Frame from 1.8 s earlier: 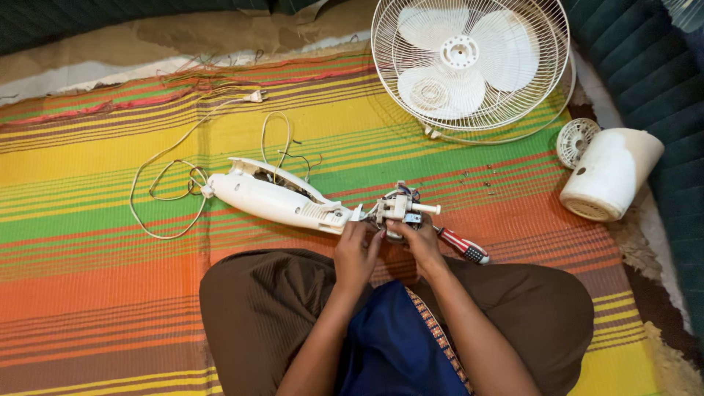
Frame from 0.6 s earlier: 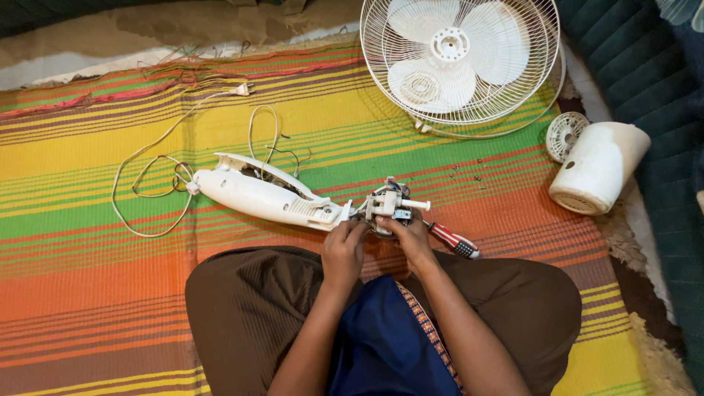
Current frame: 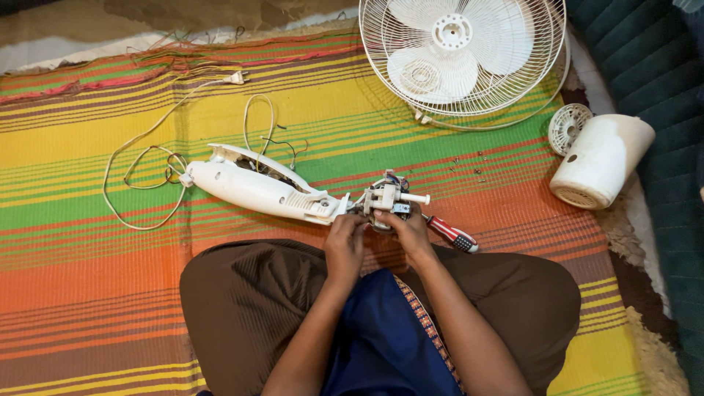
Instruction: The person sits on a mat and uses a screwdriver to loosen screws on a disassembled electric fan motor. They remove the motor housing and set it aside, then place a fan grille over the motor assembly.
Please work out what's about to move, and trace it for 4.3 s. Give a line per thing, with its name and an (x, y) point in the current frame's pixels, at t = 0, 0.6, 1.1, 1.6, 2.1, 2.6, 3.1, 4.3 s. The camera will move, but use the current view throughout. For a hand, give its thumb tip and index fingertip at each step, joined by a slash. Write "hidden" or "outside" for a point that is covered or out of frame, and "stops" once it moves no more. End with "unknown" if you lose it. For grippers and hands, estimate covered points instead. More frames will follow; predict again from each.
screwdriver with stars-and-stripes handle: (450, 233) (450, 233) (450, 233) (450, 233) (450, 233) (450, 233) (432, 214) (439, 240)
left hand: (363, 225)/(362, 220) (368, 223)/(361, 219) (356, 227)/(363, 216) (365, 235)/(363, 216) (371, 237)/(364, 214) (371, 212)/(374, 203) (374, 215)/(372, 201) (371, 209)/(371, 197)
right hand: (377, 212)/(384, 198) (379, 210)/(385, 197) (379, 212)/(382, 198) (378, 209)/(382, 195) (381, 206)/(385, 197) (380, 209)/(380, 197) (418, 221)/(430, 198) (460, 267)/(463, 231)

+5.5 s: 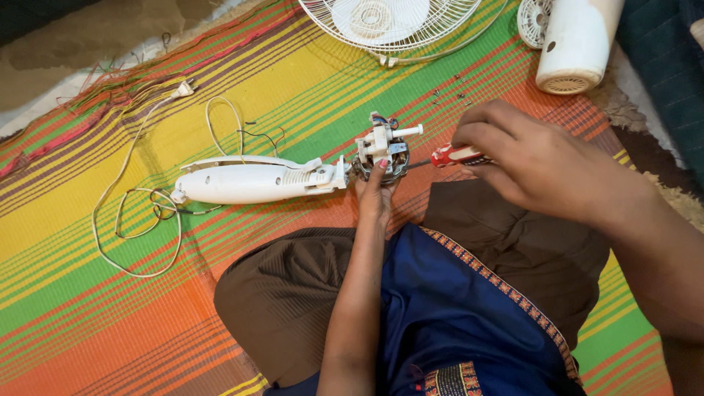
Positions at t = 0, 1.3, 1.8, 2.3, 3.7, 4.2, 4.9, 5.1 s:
screwdriver with stars-and-stripes handle: (453, 156) (432, 147) (423, 134) (427, 134) (425, 143) (421, 144) (427, 149) (429, 135)
right hand: (477, 175)/(459, 137) (418, 154)/(429, 129) (412, 144)/(442, 117) (416, 151)/(438, 116) (447, 158)/(423, 113) (432, 156)/(407, 126) (450, 160)/(430, 122) (427, 144)/(458, 106)

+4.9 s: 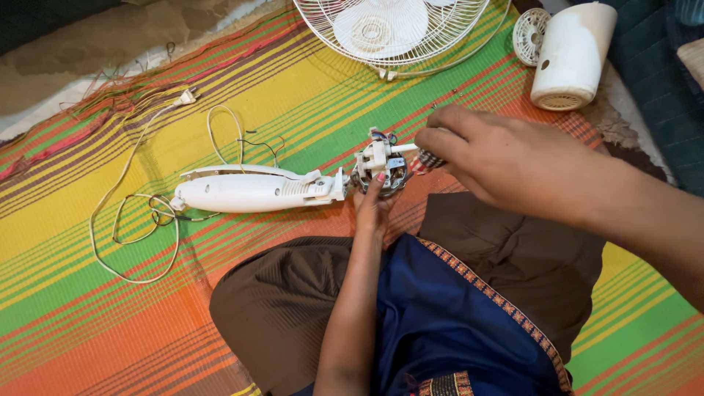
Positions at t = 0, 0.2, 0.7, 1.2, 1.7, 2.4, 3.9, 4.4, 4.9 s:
screwdriver with stars-and-stripes handle: (426, 161) (428, 147) (423, 161) (419, 151) (435, 149) (411, 159) (432, 159) (400, 175) (378, 190)
left hand: (380, 176)/(375, 165) (381, 176)/(375, 163) (382, 177)/(376, 167) (381, 176)/(378, 165) (382, 178)/(369, 167) (382, 177)/(375, 164) (384, 177)/(374, 168) (393, 181)/(381, 168) (393, 186)/(380, 168)
right hand: (447, 172)/(428, 134) (425, 156)/(455, 120) (438, 174)/(429, 135) (426, 169)/(410, 141) (427, 163)/(457, 129) (413, 169)/(432, 139) (452, 163)/(465, 136) (438, 190)/(417, 161) (416, 201)/(383, 179)

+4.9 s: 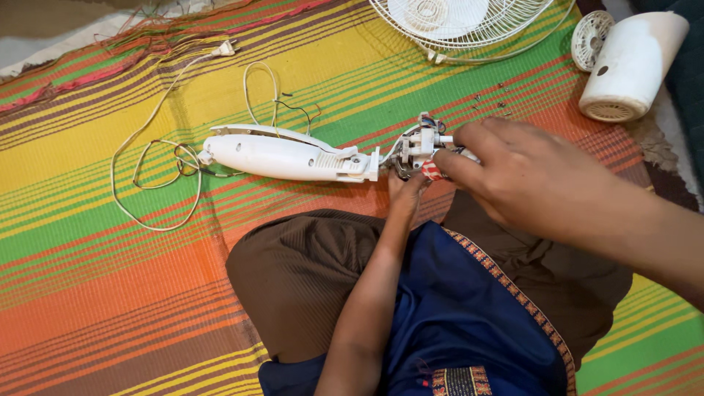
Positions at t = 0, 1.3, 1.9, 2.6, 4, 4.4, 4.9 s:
fan motor assembly with white gearbox: (420, 148) (417, 146) (408, 152) (399, 158) (410, 148) (405, 153) (405, 151)
screwdriver with stars-and-stripes handle: (438, 168) (436, 162) (423, 154) hidden (435, 148) (428, 145) (437, 141)
right hand: (476, 186)/(446, 157) (472, 173)/(448, 151) (437, 155)/(450, 132) (422, 164)/(438, 132) (423, 159)/(456, 127) (401, 154)/(411, 126) (399, 158)/(415, 141)

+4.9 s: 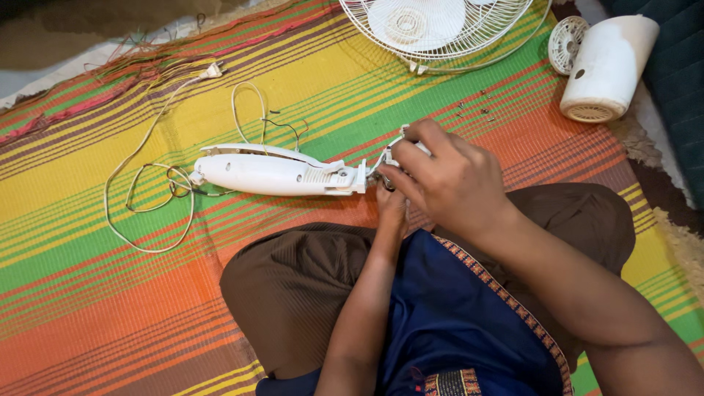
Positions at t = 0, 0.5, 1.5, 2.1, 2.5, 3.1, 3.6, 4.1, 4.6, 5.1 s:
fan motor assembly with white gearbox: (393, 161) (404, 152) (396, 158) (401, 157) (399, 148) (393, 166) (391, 169) (387, 167) (386, 168) (388, 159)
screwdriver with stars-and-stripes handle: (416, 153) (424, 165) (417, 153) (420, 161) (412, 186) (406, 166) (403, 170) (413, 146) (405, 152) (397, 158)
right hand: (381, 170)/(395, 153) (404, 171)/(438, 147) (399, 173)/(404, 143) (404, 173)/(430, 145) (386, 200)/(383, 188) (406, 182)/(399, 141) (403, 189)/(385, 146) (388, 165)/(409, 146) (415, 186)/(397, 167) (406, 199)/(390, 165)

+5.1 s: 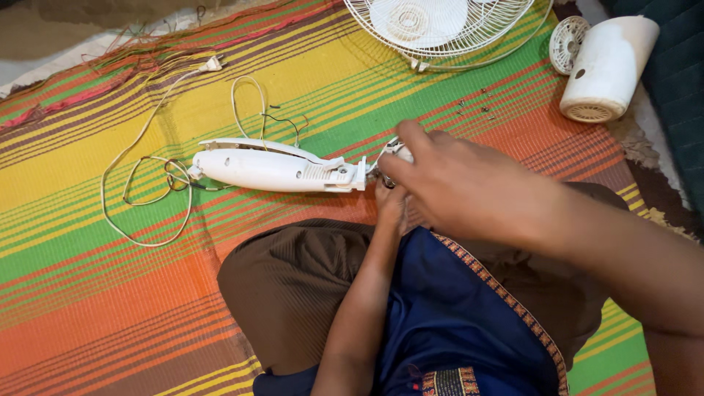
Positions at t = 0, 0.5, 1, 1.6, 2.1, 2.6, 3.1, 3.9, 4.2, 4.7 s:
fan motor assembly with white gearbox: (392, 157) (405, 141) (395, 166) (396, 163) (400, 160) (395, 166) (400, 168) (409, 172) stops
screwdriver with stars-and-stripes handle: (404, 155) (402, 164) (401, 173) hidden hidden (418, 164) (413, 149) (498, 159) (543, 136) (564, 116)
left hand: (412, 178)/(399, 161) (404, 171)/(401, 162) (411, 179)/(398, 161) (414, 179)/(406, 165) (416, 178)/(408, 163) (416, 179)/(407, 163) (404, 169)/(405, 158) (415, 190)/(404, 176) (411, 193)/(402, 178) (415, 196)/(403, 183)
right hand: (411, 197)/(396, 162) (398, 191)/(393, 166) (415, 189)/(389, 143) (408, 177)/(419, 148) (427, 169)/(434, 157) (426, 181)/(411, 152) (370, 152)/(391, 148) (539, 119)/(539, 129) (596, 122)/(595, 123) (625, 118)/(617, 111)

